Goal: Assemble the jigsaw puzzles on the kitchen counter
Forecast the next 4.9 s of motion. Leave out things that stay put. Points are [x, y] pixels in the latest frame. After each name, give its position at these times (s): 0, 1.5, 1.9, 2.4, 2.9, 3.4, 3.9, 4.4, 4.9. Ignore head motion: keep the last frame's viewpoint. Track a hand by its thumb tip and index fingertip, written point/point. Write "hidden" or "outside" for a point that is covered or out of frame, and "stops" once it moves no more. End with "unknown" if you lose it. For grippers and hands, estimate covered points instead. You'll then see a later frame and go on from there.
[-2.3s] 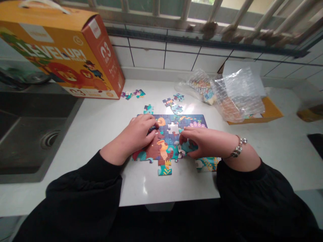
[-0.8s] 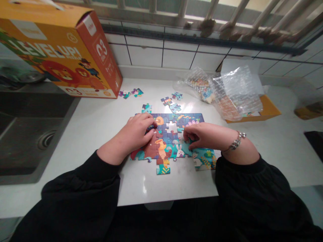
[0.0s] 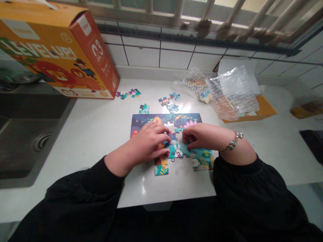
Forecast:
left hand: [168, 151]/[169, 144] [177, 156]/[181, 156] [176, 156]/[180, 155] [174, 155]/[178, 153] [175, 155]/[178, 153] [176, 156]/[179, 154] [178, 158]/[179, 154] [187, 155]/[186, 151] [187, 153]/[184, 153]
right hand: [190, 148]/[187, 145] [187, 153]/[186, 144] [184, 156]/[181, 141] [182, 155]/[180, 144] [186, 146]/[182, 141] [185, 146]/[184, 141] [193, 139]/[195, 136] [198, 131]/[205, 133] [198, 133]/[205, 135]

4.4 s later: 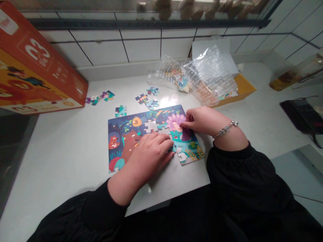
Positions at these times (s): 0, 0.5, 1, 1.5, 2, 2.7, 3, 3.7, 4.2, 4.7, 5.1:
dark teal puzzle piece: [121, 112] [121, 112] [121, 112] [121, 112] [120, 113] [154, 128] [160, 117] [163, 113] stops
purple and white puzzle piece: [92, 100] [92, 100] [92, 100] [92, 100] [92, 100] [92, 100] [92, 100] [95, 103] [97, 109] [105, 106] [163, 155]
left hand: [173, 152]/[171, 148] [173, 151]/[170, 150] [170, 155]/[171, 150] [132, 125]/[134, 125] [124, 117]/[116, 112] [150, 132]/[146, 132] [115, 113]/[114, 105] [102, 111]/[102, 110] [102, 112]/[96, 111] [108, 107]/[100, 107] [165, 158]/[165, 153]
right hand: [182, 124]/[190, 125] [182, 127]/[189, 127] [179, 125]/[189, 128] [175, 122]/[185, 125] [172, 112]/[181, 117] [156, 134]/[161, 134] [161, 122]/[171, 126] [164, 117]/[173, 122] stops

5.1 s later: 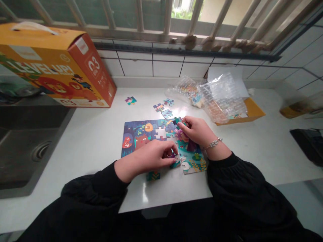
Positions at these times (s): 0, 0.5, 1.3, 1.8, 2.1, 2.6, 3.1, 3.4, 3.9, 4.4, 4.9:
dark teal puzzle piece: [178, 122] [177, 122] [177, 123] [176, 125] [171, 134] [168, 138] [168, 140] [168, 142] [168, 141] [171, 139] [171, 141]
purple and white puzzle piece: [173, 159] [177, 166] stops
left hand: [175, 162]/[175, 158] [179, 167]/[178, 163] [176, 164]/[176, 169] [170, 146]/[169, 148] [160, 134]/[161, 134] [166, 137]/[166, 134] [166, 137]/[165, 132] [167, 140]/[167, 137] [164, 136]/[166, 134] [156, 133]/[159, 132] [159, 136]/[161, 136]
right hand: [178, 125]/[186, 130] [178, 125]/[186, 130] [177, 126]/[185, 131] [178, 125]/[182, 131] [174, 133]/[177, 137] [171, 142]/[169, 135] [173, 151]/[170, 146] [172, 154]/[173, 150] [171, 147]/[168, 142] [173, 144]/[173, 136] [174, 147]/[175, 138]

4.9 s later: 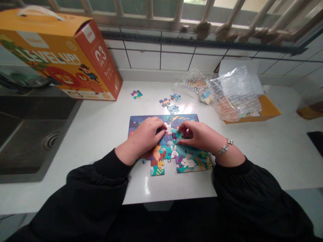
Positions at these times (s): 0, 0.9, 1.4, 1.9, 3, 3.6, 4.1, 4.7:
purple and green puzzle piece: [137, 94] [137, 94] [137, 94] [137, 94] [137, 94] [137, 94] [135, 95] [148, 97]
left hand: [164, 131]/[166, 132] [171, 140]/[174, 139] [172, 144]/[175, 143] [174, 146]/[175, 146] [175, 146]/[175, 144] [143, 114]/[142, 112] [138, 98]/[132, 94] [147, 98]/[144, 95]
right hand: [179, 143]/[180, 134] [179, 144]/[178, 134] [180, 145]/[177, 134] [181, 145]/[177, 135] [183, 141]/[178, 134] [181, 137]/[177, 135] [180, 134]/[178, 134] [181, 134]/[179, 133]

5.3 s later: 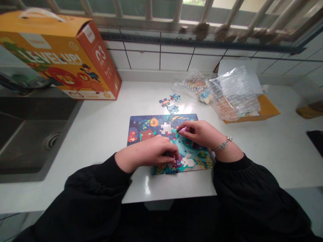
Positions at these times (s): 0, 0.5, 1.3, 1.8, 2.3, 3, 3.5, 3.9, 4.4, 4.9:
purple and green puzzle piece: [172, 166] [171, 166] [172, 163] [171, 164] [171, 165] [172, 158] stops
blue and orange puzzle piece: [165, 102] [165, 102] [165, 102] [165, 102] [165, 102] [165, 102] [165, 102] [165, 102] [160, 98] [165, 121]
left hand: [174, 161]/[175, 162] [175, 160]/[176, 161] [177, 172]/[174, 161] [174, 173]/[172, 163] [174, 162]/[175, 165] [172, 170]/[177, 163] [173, 167]/[179, 160] [173, 164]/[177, 158] [174, 165]/[175, 159] [165, 133]/[165, 128]
right hand: [181, 133]/[179, 133] [181, 134]/[179, 134] [181, 133]/[179, 133] [181, 133]/[179, 133] [181, 134]/[179, 133] [182, 131]/[181, 132] [179, 115]/[180, 114] [166, 105]/[171, 99] [162, 101]/[165, 97] [172, 127]/[167, 120]

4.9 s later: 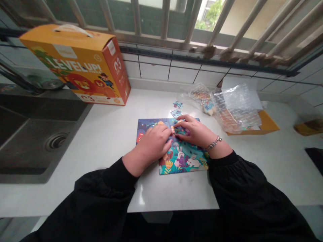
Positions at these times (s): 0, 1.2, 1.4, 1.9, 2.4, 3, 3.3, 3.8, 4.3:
light blue leafy puzzle piece: [176, 114] [176, 114] [176, 114] [176, 114] [176, 114] [174, 111] [160, 117] [140, 117] [139, 126]
blue patterned puzzle piece: [178, 105] [178, 105] [178, 105] [178, 105] [178, 105] [178, 105] [179, 107] [154, 165] [157, 147]
left hand: [171, 141]/[171, 137] [170, 140]/[171, 136] [170, 141]/[170, 136] [170, 141]/[170, 136] [164, 125]/[164, 125] [170, 115]/[167, 110] [158, 122]/[155, 114] [146, 117]/[142, 111] [150, 124]/[145, 119]
right hand: [177, 136]/[173, 129] [175, 134]/[174, 129] [176, 129]/[175, 127] [175, 126]/[175, 117] [177, 123]/[177, 112] [176, 107]/[180, 105] [176, 109]/[181, 104] [163, 166]/[152, 173] [164, 148]/[157, 150]

